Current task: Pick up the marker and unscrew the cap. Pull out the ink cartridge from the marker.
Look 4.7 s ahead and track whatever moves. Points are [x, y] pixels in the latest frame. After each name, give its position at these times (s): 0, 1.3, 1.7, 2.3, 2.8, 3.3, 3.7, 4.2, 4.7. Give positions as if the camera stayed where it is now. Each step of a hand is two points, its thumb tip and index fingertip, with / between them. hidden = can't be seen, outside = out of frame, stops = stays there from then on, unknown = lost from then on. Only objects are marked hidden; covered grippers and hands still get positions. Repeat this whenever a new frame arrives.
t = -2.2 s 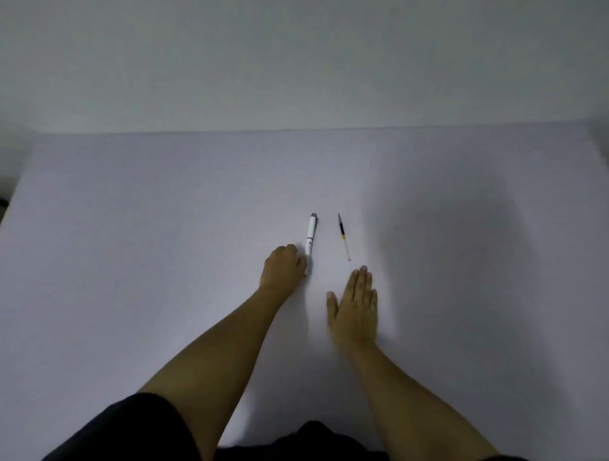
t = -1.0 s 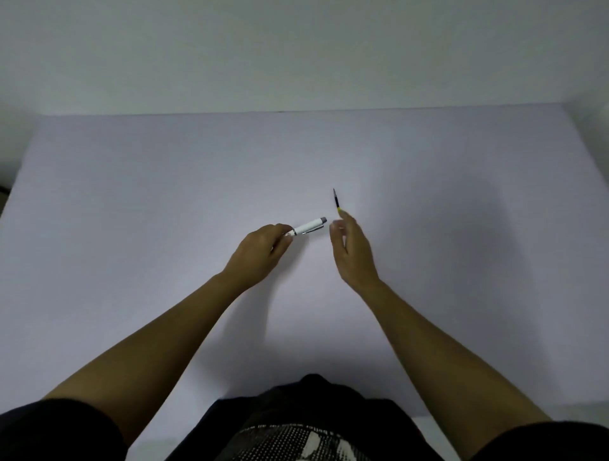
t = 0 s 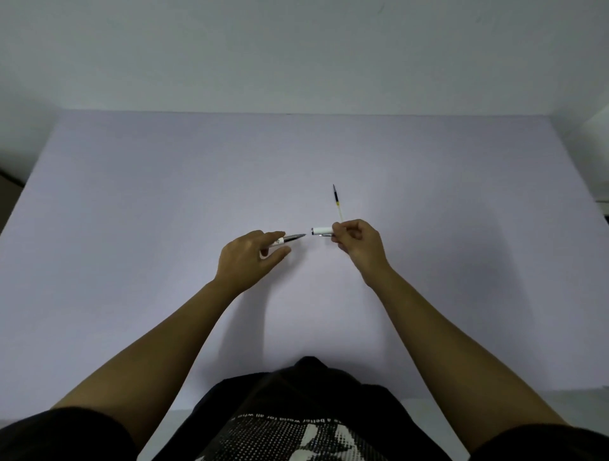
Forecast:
white marker body: [277, 242] [277, 255] [294, 252] [296, 255] [290, 254] stops
white marker cap with clip: [324, 231] [318, 257] stops
metal marker tip section: [294, 238] [296, 244] [312, 251] [312, 254] [307, 252] [312, 245] [310, 246] [313, 244] [306, 247]
left hand: [286, 246]/[283, 233] [276, 259]/[278, 255] [290, 255]/[288, 253] [294, 259]/[282, 261] [284, 259]/[275, 259] [284, 254]/[277, 254] stops
right hand: [335, 225]/[339, 229] [316, 233]/[310, 230] [316, 249]/[318, 255] [312, 253]/[311, 253] [311, 247]/[311, 255] [306, 249]/[310, 243] [307, 245]/[309, 243] [309, 250]/[309, 241] [305, 243]/[311, 241]

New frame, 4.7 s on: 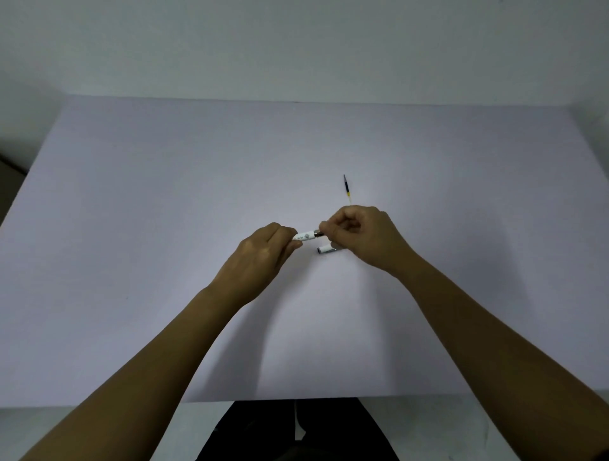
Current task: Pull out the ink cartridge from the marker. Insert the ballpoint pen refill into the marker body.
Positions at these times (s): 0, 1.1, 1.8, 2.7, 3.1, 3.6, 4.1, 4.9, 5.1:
white marker body: [301, 237] [299, 235] [283, 228] [296, 226] [293, 226] [298, 209] [297, 208] [296, 196] [298, 194]
metal marker tip section: [320, 233] [321, 228] [337, 261] [336, 252] stops
white ink cartridge: hidden hidden [301, 219] [315, 212] [351, 190] [361, 203] hidden hidden hidden
black and clear ballpoint refill: [348, 195] [348, 195] [348, 195] [348, 195] [348, 195] [348, 195] [347, 187] [343, 157] [344, 157]
left hand: [296, 243]/[290, 242] [295, 243]/[289, 239] [277, 232]/[276, 233] [293, 230]/[292, 231] [289, 229]/[288, 232] [296, 211]/[295, 215] [294, 208]/[294, 214] [292, 199]/[298, 193] [294, 198]/[299, 195]
right hand: [319, 229]/[324, 228] [325, 225]/[326, 223] [340, 258]/[343, 259] [324, 208]/[319, 203] [359, 174]/[358, 176] [359, 187]/[363, 190] [345, 188]/[351, 192] [342, 157]/[342, 152] [344, 156]/[344, 151]

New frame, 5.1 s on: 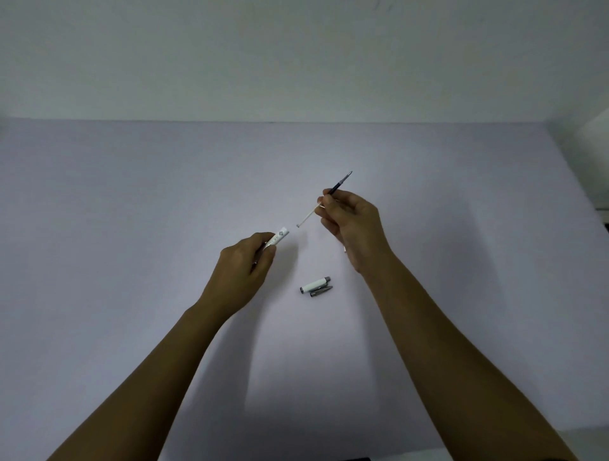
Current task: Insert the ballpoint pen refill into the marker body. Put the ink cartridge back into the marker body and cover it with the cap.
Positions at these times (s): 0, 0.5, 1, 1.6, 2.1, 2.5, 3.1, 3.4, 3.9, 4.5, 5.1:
white marker body: [275, 239] [281, 242] [274, 239] [271, 244] [271, 260] [274, 265] [288, 267] [289, 270] [295, 276] [297, 277] [296, 283]
metal marker tip section: [321, 291] [321, 291] [321, 291] [321, 291] [316, 294] [319, 297] [329, 308] [337, 271] [344, 249] [334, 259] [317, 278]
black and clear ballpoint refill: [324, 200] [314, 209] [293, 224] [285, 231] [284, 248] [288, 254] [303, 257] [306, 259] [313, 268] [316, 272] hidden
left hand: [270, 245]/[276, 239] [277, 250]/[280, 238] [267, 247]/[269, 238] [263, 251]/[265, 243] [264, 269]/[266, 261] [267, 273]/[268, 265] [281, 276]/[281, 268] [282, 278]/[283, 271] [286, 281]/[290, 274] [287, 282]/[291, 273] [285, 286]/[292, 278]
right hand: [324, 197]/[324, 192] [313, 205]/[310, 204] [298, 213]/[294, 220] [332, 213]/[323, 224] [321, 286]/[332, 288] [322, 294]/[335, 291] [332, 298]/[335, 298] [344, 263]/[351, 257] [352, 245]/[353, 240] [342, 253]/[344, 247] [324, 272]/[321, 278]

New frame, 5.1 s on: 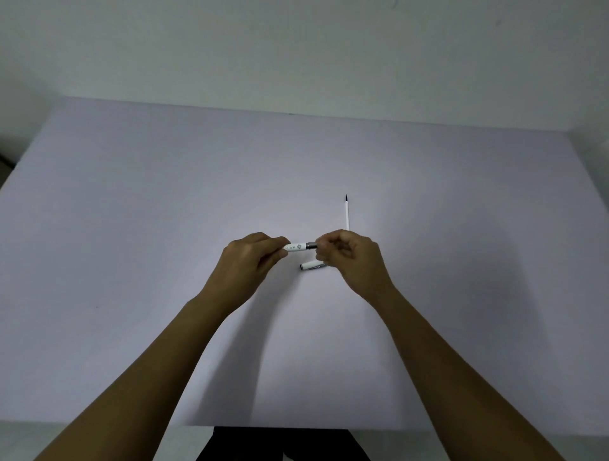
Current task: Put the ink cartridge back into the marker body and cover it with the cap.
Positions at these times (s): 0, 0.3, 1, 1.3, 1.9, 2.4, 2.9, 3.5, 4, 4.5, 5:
white marker body: [293, 247] [291, 246] [287, 243] [288, 241] [292, 240] [292, 242] [293, 243] [282, 244] [266, 247] [268, 251] [274, 252]
white marker cap with clip: [314, 264] [314, 264] [314, 264] [314, 264] [314, 264] [314, 264] [314, 264] [314, 264] [313, 264] [318, 243] [301, 246]
metal marker tip section: [313, 245] [312, 244] [312, 238] [313, 235] [311, 237] [309, 238] [312, 241] [302, 240] [289, 239] [290, 246] hidden
left hand: [283, 248]/[289, 243] [281, 249]/[287, 244] [276, 245]/[283, 241] [278, 242]/[285, 240] [282, 241]/[289, 239] [281, 244]/[287, 242] [283, 247]/[287, 243] [272, 247]/[277, 244] [256, 251]/[261, 246] [259, 255]/[264, 253] [266, 255]/[268, 255]
right hand: [321, 241]/[317, 247] [316, 234]/[319, 236] [311, 241]/[312, 233] [311, 238]/[315, 235] [315, 231]/[320, 239] [314, 234]/[318, 242] [311, 225]/[321, 244] [306, 226]/[301, 237] [315, 267]/[314, 258] [320, 248]/[316, 236] [305, 246]/[297, 240]

